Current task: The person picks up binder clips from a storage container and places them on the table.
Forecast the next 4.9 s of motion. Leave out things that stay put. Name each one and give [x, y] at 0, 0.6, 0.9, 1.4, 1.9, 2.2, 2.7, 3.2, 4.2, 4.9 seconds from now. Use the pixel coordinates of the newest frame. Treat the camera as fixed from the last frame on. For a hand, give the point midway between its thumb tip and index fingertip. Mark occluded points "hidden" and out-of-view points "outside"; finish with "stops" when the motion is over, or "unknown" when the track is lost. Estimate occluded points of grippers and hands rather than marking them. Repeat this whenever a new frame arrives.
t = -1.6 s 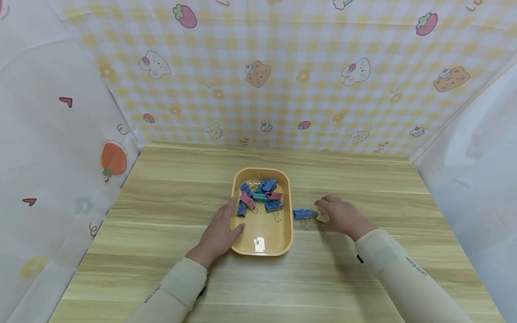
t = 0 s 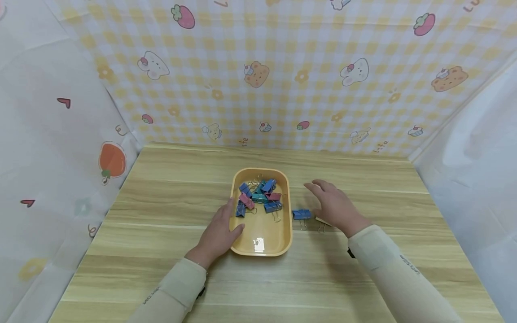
right hand: [307, 199] [298, 196] [291, 197] [280, 198] [270, 198] [266, 197] stops

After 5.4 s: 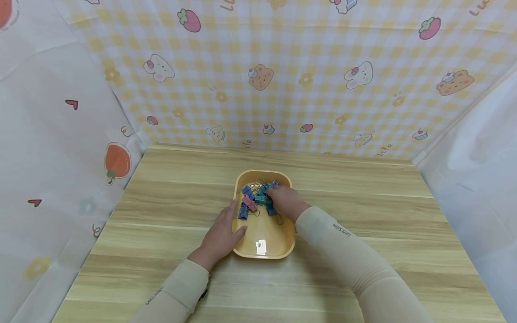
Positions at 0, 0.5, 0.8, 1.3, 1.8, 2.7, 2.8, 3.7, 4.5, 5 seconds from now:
pink binder clip: hidden hidden hidden [272, 195] [278, 192] [302, 191] [306, 191] [331, 199] [343, 210] [347, 214]
right hand: [267, 198] [267, 199] [266, 199] [267, 198] [272, 193] [298, 193] [302, 193] [328, 202] [340, 213] [346, 218]

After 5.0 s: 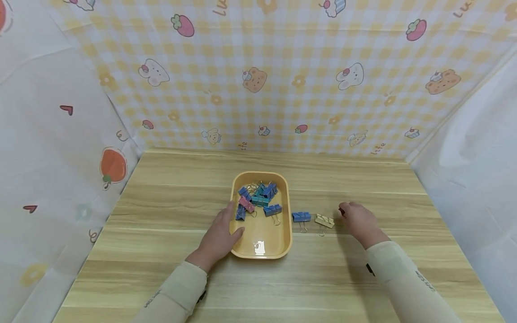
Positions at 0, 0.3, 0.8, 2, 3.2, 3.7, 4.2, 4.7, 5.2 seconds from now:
right hand: [341, 216] [342, 217] [343, 219] [342, 222] [343, 221] [339, 210] [333, 205] [327, 202] [318, 200]

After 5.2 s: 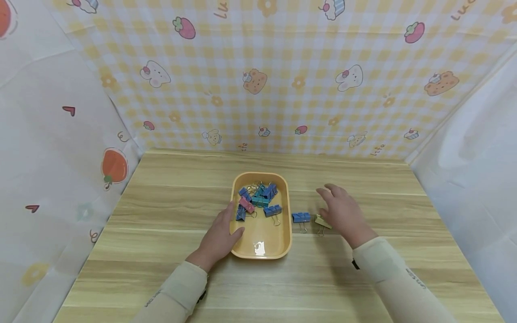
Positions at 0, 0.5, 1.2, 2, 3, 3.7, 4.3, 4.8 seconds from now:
right hand: [318, 201] [304, 201] [287, 203] [270, 212] [264, 214] stops

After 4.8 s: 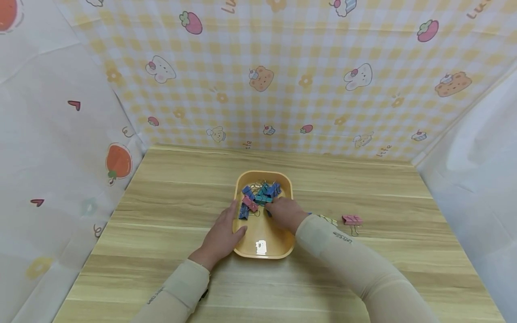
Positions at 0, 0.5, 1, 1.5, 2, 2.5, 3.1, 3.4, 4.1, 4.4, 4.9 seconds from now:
blue binder clip: [269, 212] [269, 213] [269, 213] [269, 214] [269, 214] [269, 214] [270, 214] [271, 211] [276, 205] [281, 202] [293, 200]
right hand: [267, 216] [265, 215] [265, 214] [265, 213] [265, 214] [266, 217] [266, 215] [266, 214] [270, 206] [274, 204] [287, 202]

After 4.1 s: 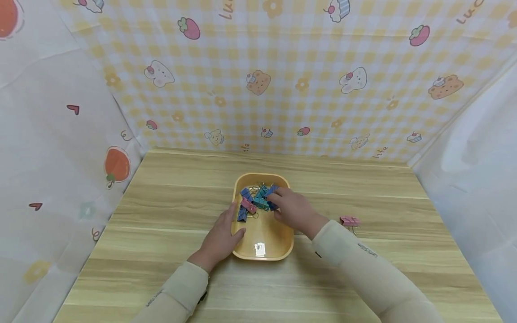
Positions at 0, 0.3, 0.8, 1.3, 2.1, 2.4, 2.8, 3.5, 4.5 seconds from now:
blue binder clip: [274, 206] [279, 204] [290, 201] [309, 197] [336, 196] [341, 197] [350, 201] [360, 209] [366, 219]
right hand: [268, 207] [272, 205] [285, 203] [305, 199] [332, 197] [338, 199] [346, 203] [353, 213] [364, 222]

